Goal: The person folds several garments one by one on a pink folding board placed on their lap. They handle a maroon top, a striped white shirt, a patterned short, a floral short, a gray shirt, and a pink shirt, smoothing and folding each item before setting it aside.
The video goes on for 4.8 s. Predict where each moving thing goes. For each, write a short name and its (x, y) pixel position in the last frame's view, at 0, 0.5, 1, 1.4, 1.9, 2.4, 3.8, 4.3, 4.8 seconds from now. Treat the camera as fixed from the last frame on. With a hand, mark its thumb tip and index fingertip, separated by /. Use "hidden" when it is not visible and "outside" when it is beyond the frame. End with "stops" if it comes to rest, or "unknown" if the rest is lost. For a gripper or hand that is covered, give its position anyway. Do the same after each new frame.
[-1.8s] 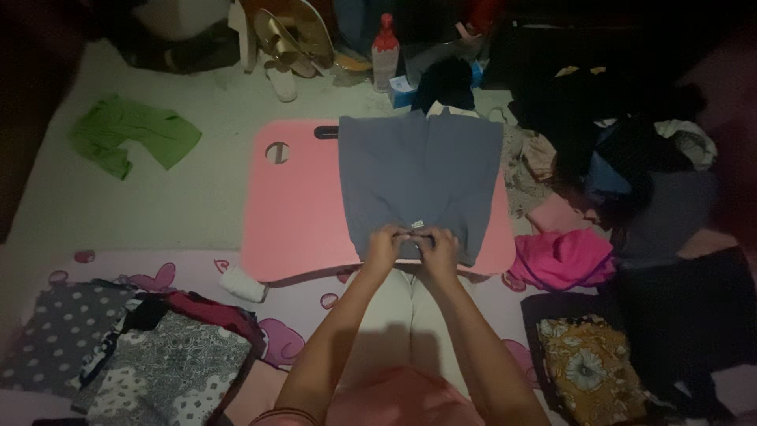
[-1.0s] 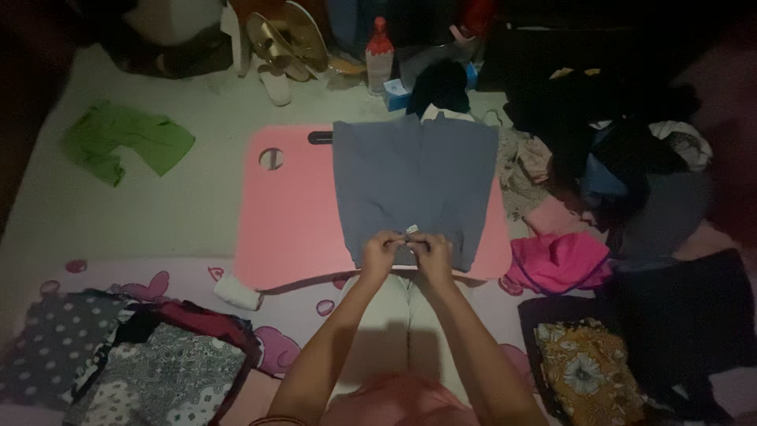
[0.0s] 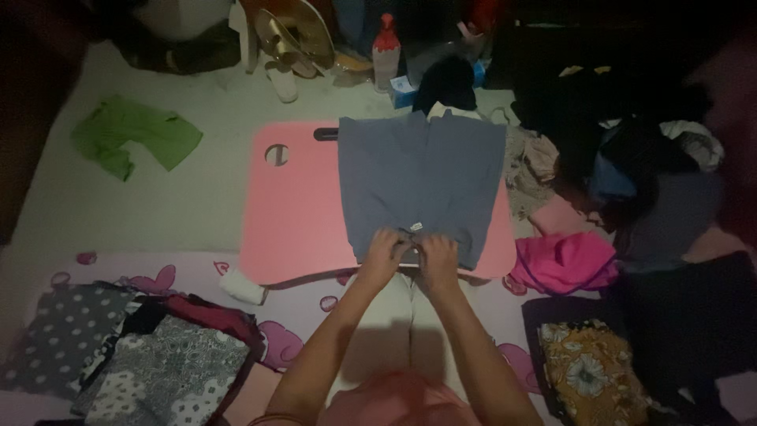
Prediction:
gray shorts: (420, 185) (419, 191) (411, 210) (373, 201) (393, 207) (386, 202) (413, 212) (417, 212) (420, 216)
left hand: (403, 248)/(403, 239) (384, 267)/(385, 258) (336, 184)/(323, 180) (281, 153)/(288, 152) (428, 158)/(414, 140) (422, 158)/(412, 145) (344, 224)/(322, 203) (362, 162)/(360, 147) (359, 206)/(365, 197)
right hand: (420, 249)/(420, 242) (429, 271)/(445, 244) (362, 289)/(352, 258) (340, 280)/(348, 257) (414, 282)/(424, 272) (425, 278)/(422, 273) (498, 229)/(516, 221) (487, 208)/(502, 200) (493, 210)/(509, 201)

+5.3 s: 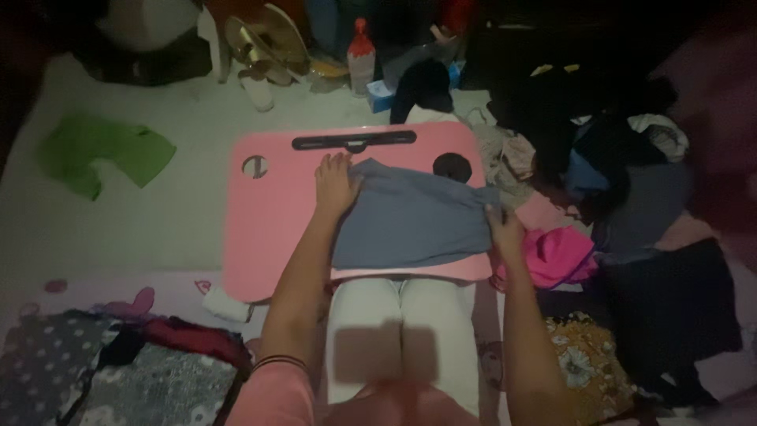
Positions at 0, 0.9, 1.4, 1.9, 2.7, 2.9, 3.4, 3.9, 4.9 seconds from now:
gray shorts: (410, 218) (418, 217) (372, 224) (372, 216) (376, 225) (376, 249) (482, 315) (613, 383) (573, 373)
bright pink shorts with purple trim: (558, 257) (558, 257) (558, 257) (558, 257) (558, 257) (558, 257) (558, 257) (558, 257) (616, 279)
left hand: (363, 181)/(350, 156) (362, 222)/(377, 202) (340, 185)/(367, 202) (336, 194)/(344, 202) (339, 211)/(325, 208) (334, 224)/(330, 224) (449, 290)/(448, 280) (548, 348)/(564, 324) (629, 261)/(643, 238)
right hand: (487, 207)/(499, 205) (483, 204)/(496, 196) (386, 202)/(400, 177) (344, 236)/(354, 205) (350, 293)/(350, 235) (375, 286)/(356, 254) (507, 313)/(487, 307) (601, 388)/(647, 397) (633, 282)/(638, 263)

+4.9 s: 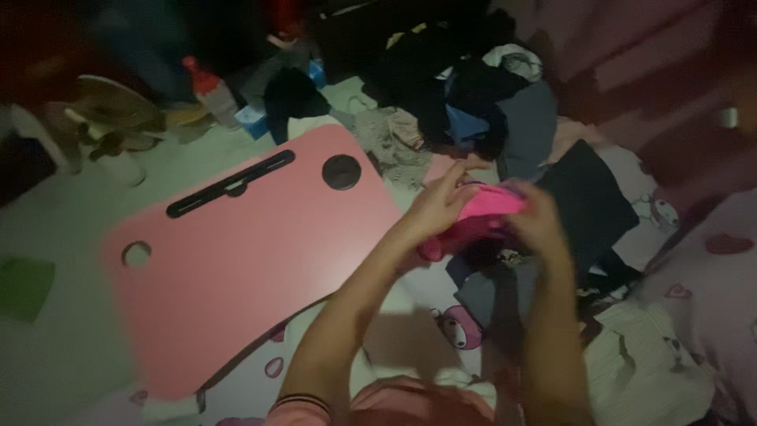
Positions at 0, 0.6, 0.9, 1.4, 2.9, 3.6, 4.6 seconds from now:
bright pink shorts with purple trim: (483, 215) (376, 200) (291, 139) (297, 235) (285, 264) (298, 268) (308, 250)
left hand: (477, 198)/(483, 172) (249, 164)/(242, 139) (138, 185)/(120, 158) (260, 340)/(259, 324) (233, 305)/(213, 301) (215, 341)/(204, 328) (274, 252)/(262, 236)
right hand: (499, 211)/(497, 193) (475, 106)/(467, 78) (404, 138)/(414, 108) (385, 274)/(390, 258) (261, 214)/(263, 199) (329, 194)/(330, 181) (352, 210)/(358, 202)

